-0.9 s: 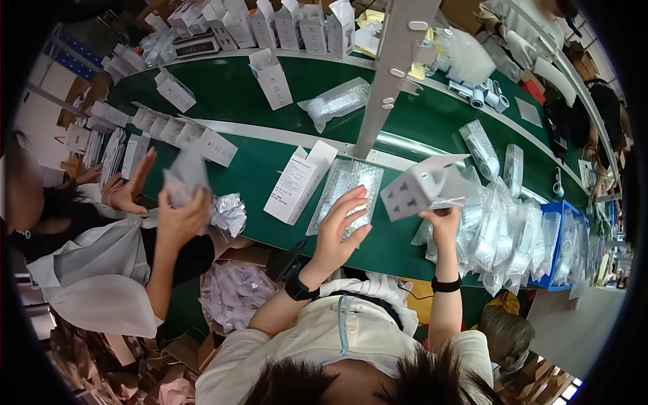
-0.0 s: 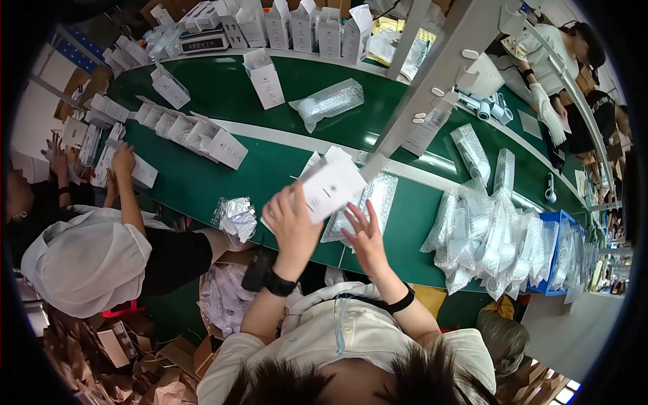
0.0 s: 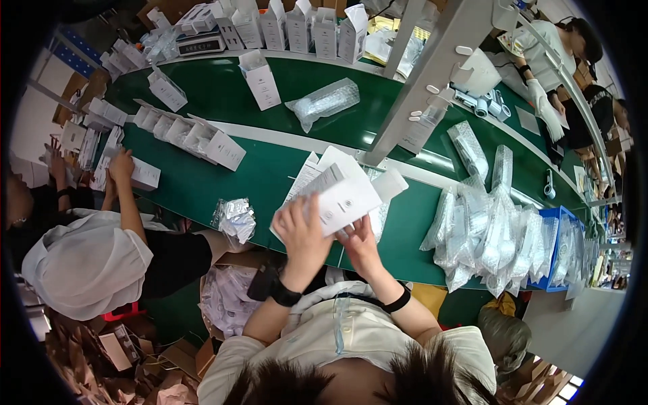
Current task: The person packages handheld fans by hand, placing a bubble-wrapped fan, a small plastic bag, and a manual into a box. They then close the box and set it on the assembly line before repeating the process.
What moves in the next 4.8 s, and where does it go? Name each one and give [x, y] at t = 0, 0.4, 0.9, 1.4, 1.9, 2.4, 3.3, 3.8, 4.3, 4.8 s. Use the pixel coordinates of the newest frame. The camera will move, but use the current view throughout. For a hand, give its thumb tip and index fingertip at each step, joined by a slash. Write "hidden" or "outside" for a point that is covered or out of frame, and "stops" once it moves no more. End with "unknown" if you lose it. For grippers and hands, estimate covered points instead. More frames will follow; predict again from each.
white fan box: [339, 195] [364, 232] [377, 238] [415, 236] [436, 248] [445, 226] [453, 193] stops
white fan box: [303, 180] [303, 180] [303, 180] [303, 180] [303, 180] [303, 180] [323, 200] [368, 220] [416, 223] [404, 112]
bubble-wrapped fan: [379, 215] [383, 214] [386, 213] [483, 236] [479, 236] [449, 228] [447, 190] stops
bubble-wrapped fan: [439, 235] [439, 235] [439, 235] [439, 235] [439, 235] [439, 235] [387, 212] [445, 229] [409, 206] [380, 205]
small plastic bag: hidden hidden hidden hidden hidden hidden hidden hidden [253, 233] [246, 222]
left hand: [329, 232]/[313, 196] [355, 257]/[335, 196] [364, 264]/[342, 221] [397, 252]/[393, 211] [426, 258]/[421, 231] [438, 252]/[433, 216] [327, 193]/[322, 167] [349, 238]/[335, 211] [393, 223]/[375, 205] [260, 220]/[242, 212]
right hand: [358, 228]/[368, 203] [374, 242]/[362, 214] [375, 205]/[394, 186] [488, 234]/[501, 230] [457, 231]/[470, 217] [414, 243]/[427, 214] [383, 211]/[415, 217] [418, 220]/[453, 201] [400, 214]/[409, 195] [393, 222]/[395, 205]

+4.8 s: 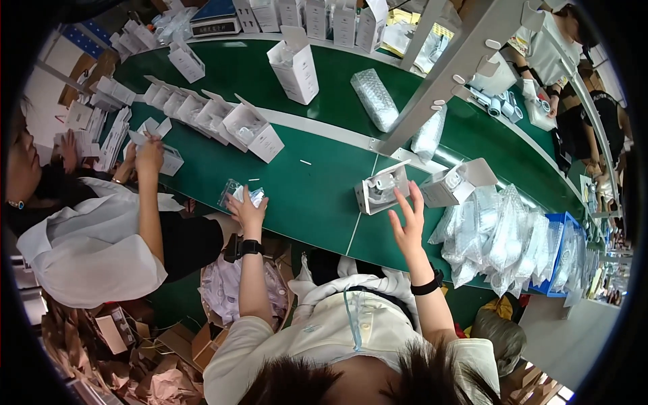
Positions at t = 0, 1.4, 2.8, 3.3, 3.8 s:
white fan box: [455, 184] [455, 184] [458, 188] [436, 190] [428, 196]
small plastic bag: [248, 197] [383, 182] hidden hidden hidden
small plastic bag: [234, 195] [307, 187] [444, 229] [461, 227] [430, 189]
left hand: [263, 198]/[246, 188] [360, 181]/[356, 177] [448, 182]/[452, 170] [425, 181]/[425, 178] [413, 181]/[415, 179]
right hand: [396, 208]/[399, 191] [399, 194]/[394, 188] [446, 224]/[445, 215] [456, 213]/[449, 204] [431, 209]/[432, 201]

